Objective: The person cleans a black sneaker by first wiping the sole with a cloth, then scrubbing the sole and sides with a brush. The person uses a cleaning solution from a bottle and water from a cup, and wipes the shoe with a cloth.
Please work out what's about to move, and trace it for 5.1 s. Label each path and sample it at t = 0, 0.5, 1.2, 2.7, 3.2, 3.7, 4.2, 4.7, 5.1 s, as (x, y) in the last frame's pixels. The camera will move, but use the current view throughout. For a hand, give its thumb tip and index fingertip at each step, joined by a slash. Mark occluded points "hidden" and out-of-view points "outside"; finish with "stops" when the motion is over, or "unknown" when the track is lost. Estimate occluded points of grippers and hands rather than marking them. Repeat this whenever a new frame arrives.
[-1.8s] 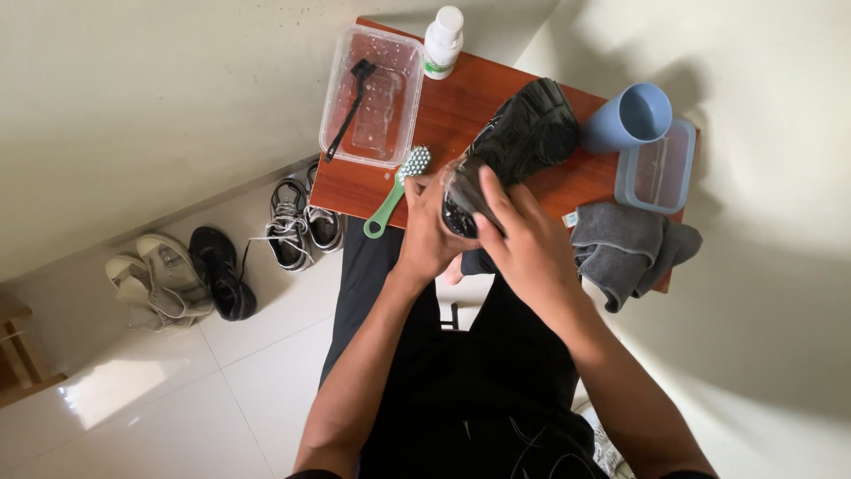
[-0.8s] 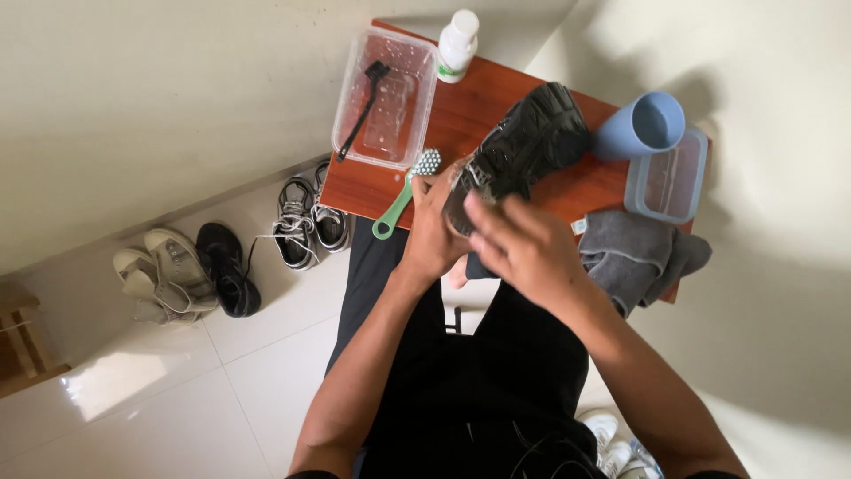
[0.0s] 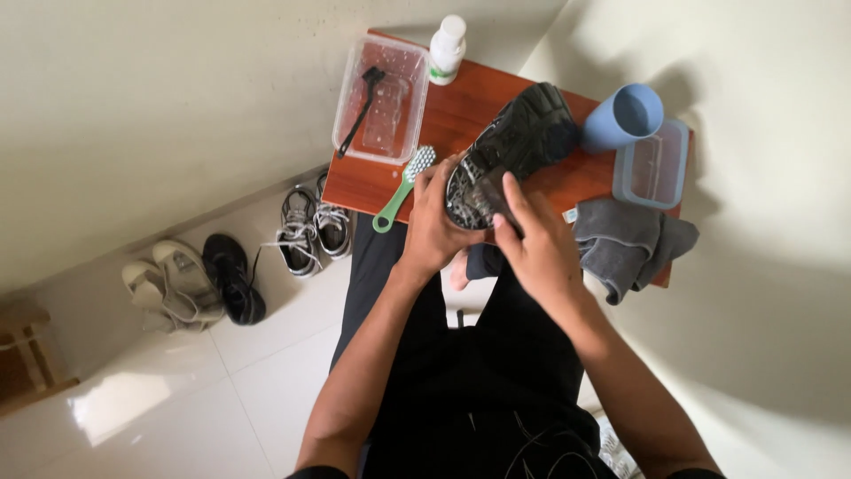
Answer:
black sneaker: (512, 149) (526, 161) (524, 173) (508, 169) (521, 164) (512, 168) (512, 168) (521, 162) (519, 170)
dark brown wooden scrub brush: (496, 198) (479, 198) (480, 215) (476, 245) (459, 183) (467, 222) (469, 235) (462, 193) (477, 226)
left hand: (495, 227)/(455, 155) (490, 245)/(460, 162) (481, 245)/(464, 168) (476, 245)/(452, 165) (479, 246)/(454, 170) (487, 246)/(453, 161) (483, 249)/(451, 163) (478, 247)/(452, 166) (493, 250)/(466, 162)
right hand: (497, 217)/(503, 172) (481, 225)/(491, 181) (479, 238)/(491, 197) (474, 265)/(482, 223) (459, 204)/(470, 163) (466, 244)/(475, 202) (466, 257)/(473, 214) (459, 216)/(471, 172) (475, 250)/(487, 206)

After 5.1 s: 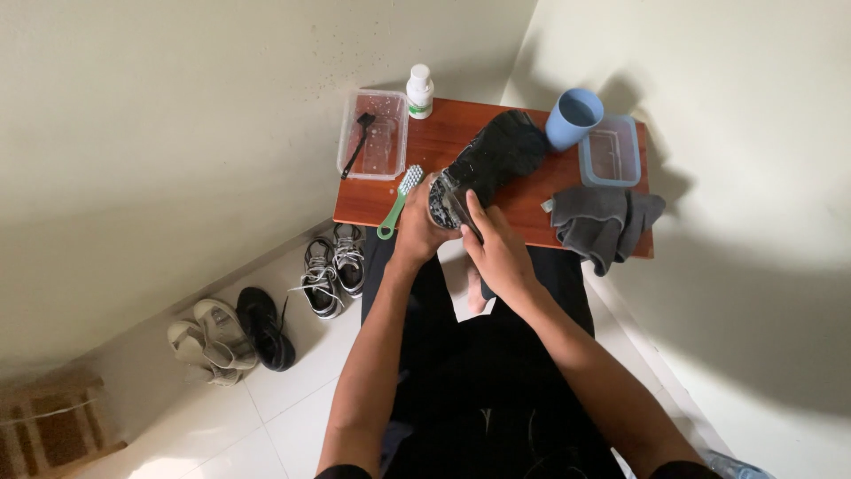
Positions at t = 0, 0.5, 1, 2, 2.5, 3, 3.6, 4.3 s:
dark brown wooden scrub brush: (461, 210) (462, 225) (441, 177) (447, 215) (460, 228) (457, 219) (439, 169) (429, 157)
left hand: (480, 230)/(444, 162) (475, 228)/(436, 159) (468, 229)/(434, 169) (469, 222)/(447, 170) (461, 226)/(435, 162) (463, 229)/(432, 166) (467, 233)/(434, 169) (465, 224)/(444, 172)
right hand: (463, 230)/(467, 192) (463, 244)/(464, 204) (443, 195)/(445, 156) (451, 233)/(443, 196) (463, 245)/(461, 206) (460, 235)/(461, 197) (440, 187)/(442, 149) (435, 178)/(434, 141)

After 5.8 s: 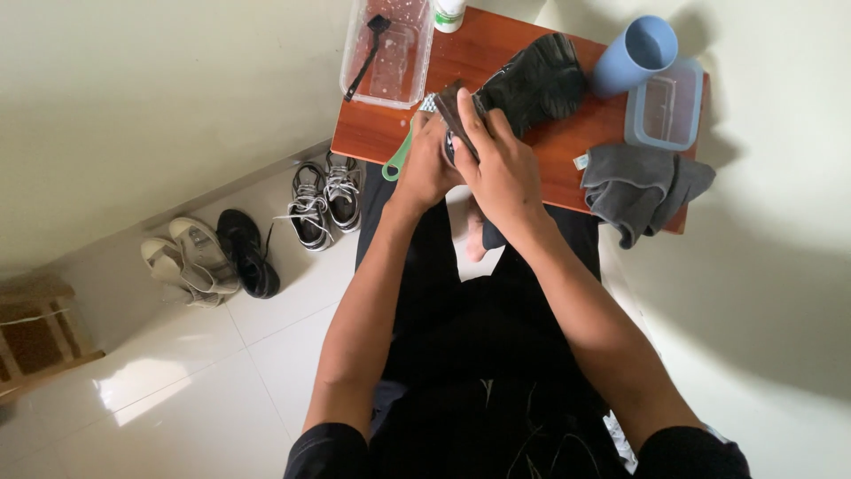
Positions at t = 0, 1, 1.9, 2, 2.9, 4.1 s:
black sneaker: (521, 90) (520, 90) (523, 88) (524, 87) (536, 67) (521, 88)
dark brown wooden scrub brush: (452, 117) (455, 159) (457, 161) (462, 159) (482, 116) (513, 131)
left hand: (484, 166)/(471, 121) (479, 164)/(469, 113) (486, 171)/(467, 109) (484, 169)/(467, 109) stops
right hand: (458, 140)/(459, 91) (426, 172)/(460, 139) (429, 174)/(462, 144) (436, 170)/(470, 141) (460, 117)/(490, 101) (491, 139)/(520, 118)

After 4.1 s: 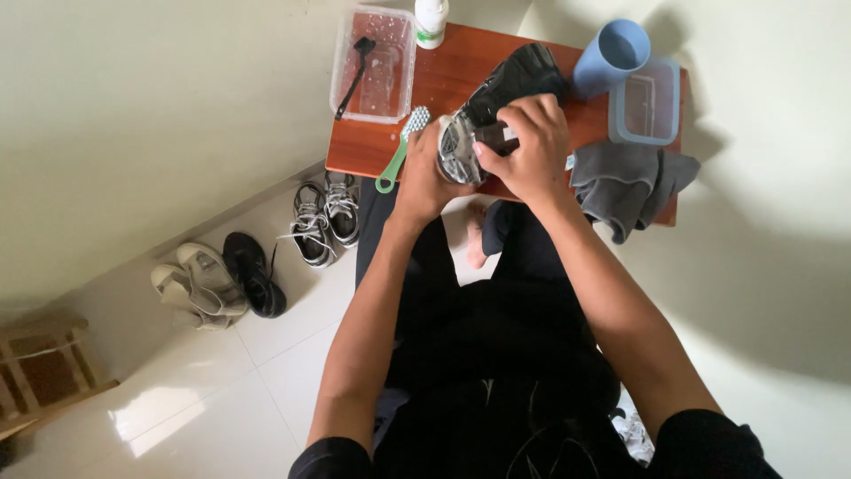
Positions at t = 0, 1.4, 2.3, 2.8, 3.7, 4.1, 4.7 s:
black sneaker: (500, 97) (509, 94) (513, 102) (515, 107) (505, 106) stops
dark brown wooden scrub brush: (493, 138) (467, 157) (483, 137) (465, 132) (463, 147) (476, 169) (458, 180)
right hand: (473, 147)/(499, 126) (441, 168)/(471, 141) (489, 156)/(488, 119) (464, 153)/(473, 110) (468, 163)/(468, 119) (479, 189)/(481, 147) (461, 197)/(464, 155)

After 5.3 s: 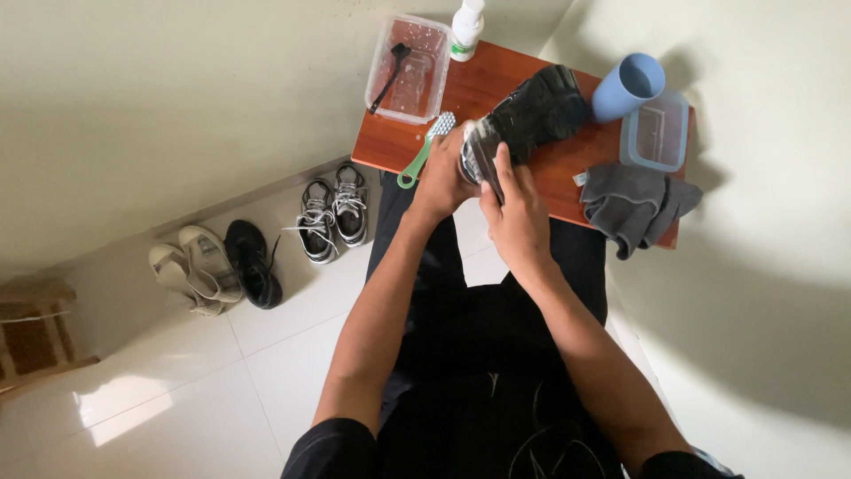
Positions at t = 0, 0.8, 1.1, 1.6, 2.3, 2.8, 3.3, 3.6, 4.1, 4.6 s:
dark brown wooden scrub brush: (489, 166) (505, 175) (484, 113) (506, 193) (511, 195) (488, 122) (487, 157) (473, 149) (475, 111) (488, 156)
left hand: (495, 194)/(483, 129) (503, 197)/(483, 122) (495, 191)/(482, 122) (502, 194)/(485, 119) (504, 191)/(482, 115) (504, 182)/(486, 122) (501, 188)/(485, 123) (485, 177)/(475, 131) (507, 180)/(491, 140) (502, 190)/(482, 121)
right hand: (485, 186)/(500, 146) (502, 193)/(519, 154) (485, 131)/(497, 88) (505, 211)/(523, 175) (508, 212)/(525, 174) (486, 143)/(503, 100) (486, 179)/(496, 136) (474, 169)/(483, 129) (477, 133)/(489, 90) (487, 173)/(497, 131)

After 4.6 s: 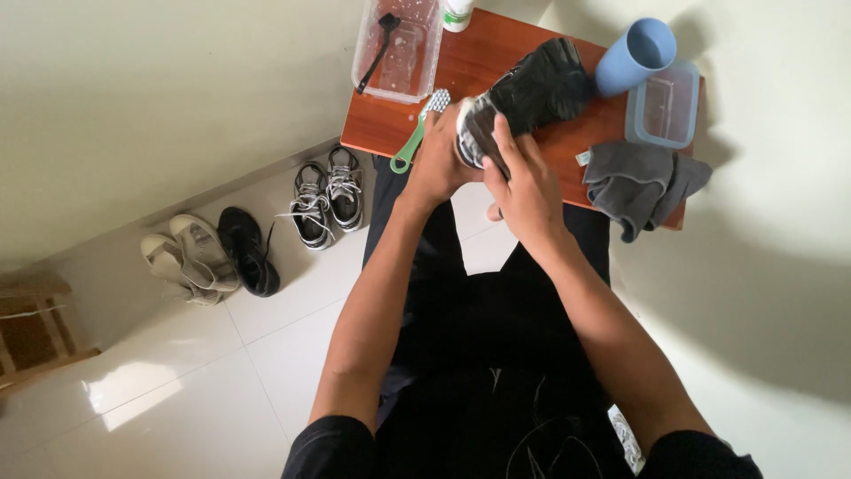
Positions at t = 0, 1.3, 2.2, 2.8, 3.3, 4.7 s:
dark brown wooden scrub brush: (487, 140) (492, 151) (475, 128) (486, 152) (512, 151) (494, 113)
right hand: (485, 159)/(496, 113) (496, 175)/(502, 131) (478, 151)/(483, 101) (488, 174)/(492, 127) (507, 170)/(521, 125) (494, 135)/(504, 88)

